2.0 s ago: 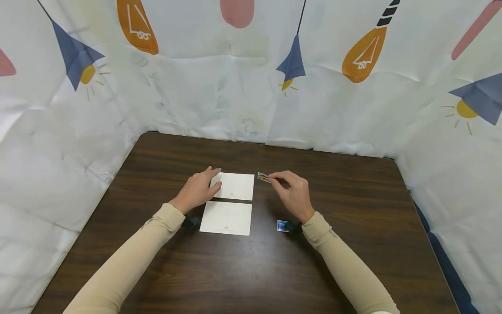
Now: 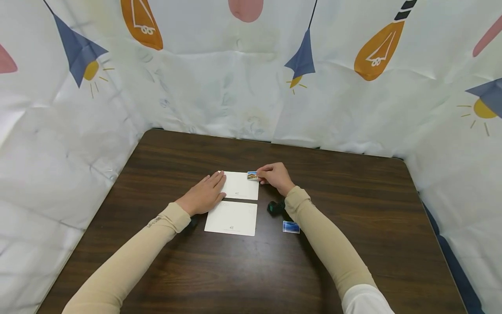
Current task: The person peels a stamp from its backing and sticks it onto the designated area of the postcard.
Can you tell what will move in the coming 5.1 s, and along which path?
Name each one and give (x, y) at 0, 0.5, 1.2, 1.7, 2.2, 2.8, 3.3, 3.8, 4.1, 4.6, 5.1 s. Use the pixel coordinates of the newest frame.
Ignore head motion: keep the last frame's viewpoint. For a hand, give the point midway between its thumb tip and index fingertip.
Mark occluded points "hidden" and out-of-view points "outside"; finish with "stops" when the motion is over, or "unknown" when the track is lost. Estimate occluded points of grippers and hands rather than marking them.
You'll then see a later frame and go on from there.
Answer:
right hand: (248, 174) (248, 175) (248, 175) (247, 176) (246, 178) (247, 177) (246, 172) (237, 189) (238, 192) (238, 192) (244, 178)

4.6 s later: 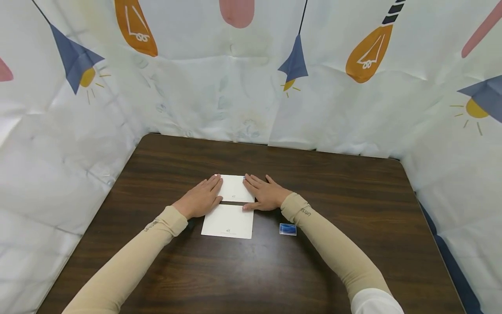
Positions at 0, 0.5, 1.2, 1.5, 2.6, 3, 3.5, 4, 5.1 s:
left hand: (212, 190) (213, 190) (213, 189) (213, 192) (213, 217) (214, 220) stops
right hand: (235, 194) (240, 180) (265, 176) (275, 180) (283, 210) (284, 220) (284, 228) stops

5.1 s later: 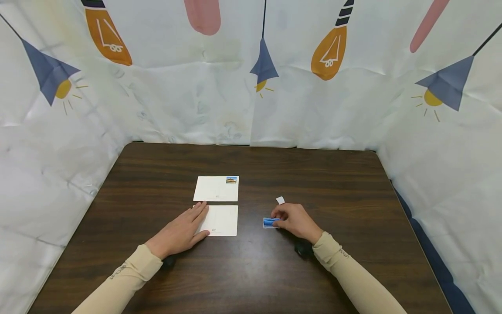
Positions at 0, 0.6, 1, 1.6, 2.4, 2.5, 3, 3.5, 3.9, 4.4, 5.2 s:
blue stamp with white border: (271, 222) (271, 221) (272, 221) (273, 220) (276, 214) stops
right hand: (265, 224) (267, 223) (267, 223) (270, 220) (272, 214) stops

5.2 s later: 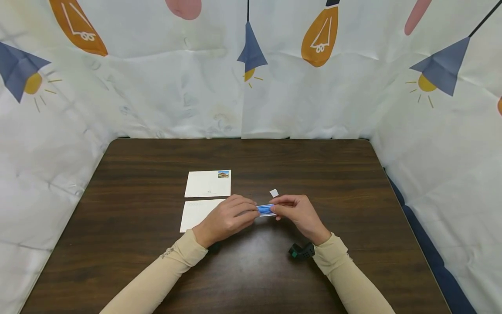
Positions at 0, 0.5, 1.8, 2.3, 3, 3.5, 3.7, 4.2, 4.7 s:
left hand: (250, 217) (250, 218) (249, 214) (248, 209) (248, 205) stops

